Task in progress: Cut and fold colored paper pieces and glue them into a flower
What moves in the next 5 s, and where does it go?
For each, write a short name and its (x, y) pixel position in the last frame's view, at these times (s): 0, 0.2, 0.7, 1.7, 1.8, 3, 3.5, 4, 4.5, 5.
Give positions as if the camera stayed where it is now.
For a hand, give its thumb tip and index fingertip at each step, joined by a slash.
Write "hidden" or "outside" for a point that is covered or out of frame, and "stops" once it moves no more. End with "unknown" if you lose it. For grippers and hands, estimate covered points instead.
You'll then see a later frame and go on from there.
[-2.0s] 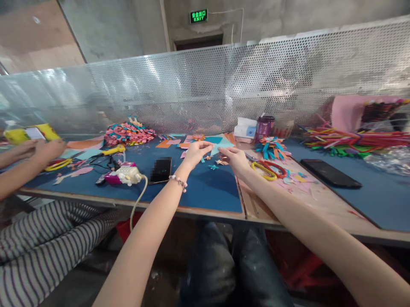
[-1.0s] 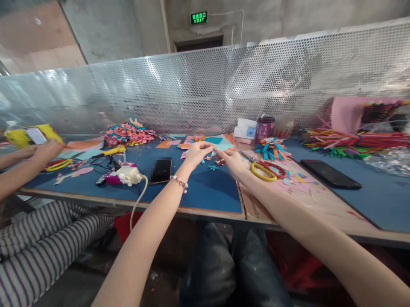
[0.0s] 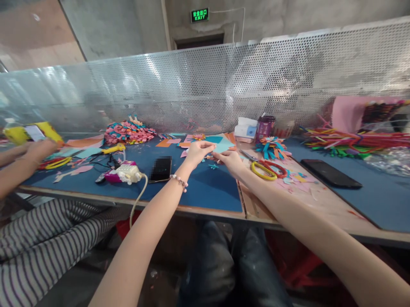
scissors with yellow and red handles: (262, 166) (262, 166) (262, 166) (262, 166) (262, 166) (246, 143) (228, 145) stops
left hand: (215, 147)/(216, 146) (215, 147)/(216, 147) (215, 145)/(215, 146) (220, 147)/(220, 150) (219, 146)/(219, 149) (224, 154)/(224, 156) (223, 158)/(225, 156) (218, 156)/(220, 155) (217, 155)/(213, 159) (218, 151)/(219, 151)
right hand: (213, 153)/(212, 159) (212, 154)/(212, 160) (212, 154)/(213, 160) (210, 155)/(212, 161) (213, 154)/(213, 160) (237, 149)/(244, 150) (224, 149)/(230, 151) (227, 148)/(232, 150) (221, 156)/(224, 150) (218, 153)/(222, 149)

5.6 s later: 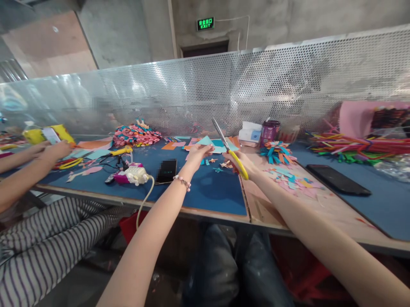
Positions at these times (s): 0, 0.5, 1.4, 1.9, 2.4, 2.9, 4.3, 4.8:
right hand: (222, 156)/(226, 159) (222, 161)/(228, 160) (224, 158)/(230, 166) (223, 159)/(230, 166) (224, 159)/(230, 166) (224, 159)/(230, 166) (226, 159)/(236, 168) (225, 158)/(235, 166)

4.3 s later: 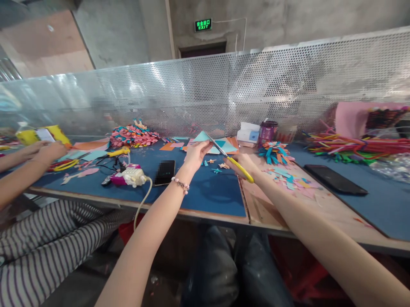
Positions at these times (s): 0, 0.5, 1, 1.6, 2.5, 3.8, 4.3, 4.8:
scissors with yellow and red handles: (229, 158) (228, 157) (249, 143) (235, 146) (233, 157) stops
light blue paper piece: (202, 137) (201, 137) (221, 152) (222, 159) (208, 142) stops
left hand: (208, 142)/(207, 141) (208, 142)/(208, 141) (221, 151)/(220, 156) (224, 158)/(221, 162) (212, 144)/(210, 146) (209, 139)/(207, 143) stops
right hand: (225, 160)/(235, 168) (223, 159)/(233, 167) (243, 137)/(238, 146) (223, 157)/(228, 155) (225, 160)/(234, 167) stops

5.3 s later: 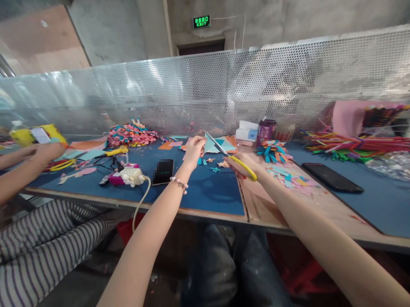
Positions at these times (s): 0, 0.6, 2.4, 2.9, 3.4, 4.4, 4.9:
scissors with yellow and red handles: (231, 157) (230, 156) (239, 151) hidden hidden (252, 158) (252, 158)
light blue paper piece: (205, 139) (205, 140) (213, 146) (213, 150) (214, 152) (218, 154) (218, 153)
left hand: (207, 140)/(204, 143) (206, 140)/(205, 143) (210, 145)/(207, 144) (211, 149)/(211, 146) (212, 151)/(212, 148) (215, 157)/(215, 153) (214, 158)/(214, 155)
right hand: (223, 157)/(233, 168) (224, 158)/(233, 168) (237, 152)/(242, 152) unknown

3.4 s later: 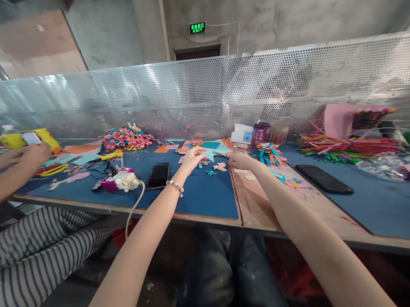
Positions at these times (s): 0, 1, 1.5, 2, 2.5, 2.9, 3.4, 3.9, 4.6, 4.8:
left hand: (207, 155)/(207, 151) (210, 161)/(209, 156) (209, 162)/(209, 158) (211, 156)/(211, 152) (209, 158)/(213, 156) (208, 157)/(210, 155) (210, 153)/(213, 157) (214, 158)/(212, 157) (213, 156)/(212, 152) (213, 156)/(212, 152)

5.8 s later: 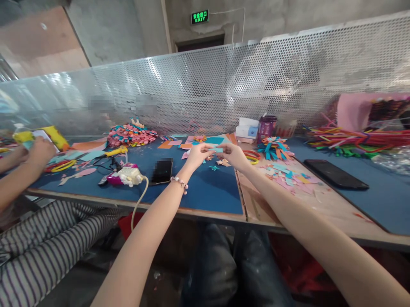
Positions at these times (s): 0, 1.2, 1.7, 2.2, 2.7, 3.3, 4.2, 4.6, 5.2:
left hand: (216, 152)/(214, 149) (216, 151)/(215, 148) (215, 151)/(216, 149) (215, 151)/(216, 150) (215, 151)/(216, 149) (215, 158)/(216, 157) (215, 152)/(215, 152) stops
right hand: (216, 154)/(217, 148) (218, 150)/(219, 149) (218, 150)/(219, 151) (219, 150)/(219, 151) (219, 151)/(219, 150) (218, 157)/(218, 158) (214, 154)/(219, 159) (217, 151)/(221, 155) (213, 152)/(216, 159)

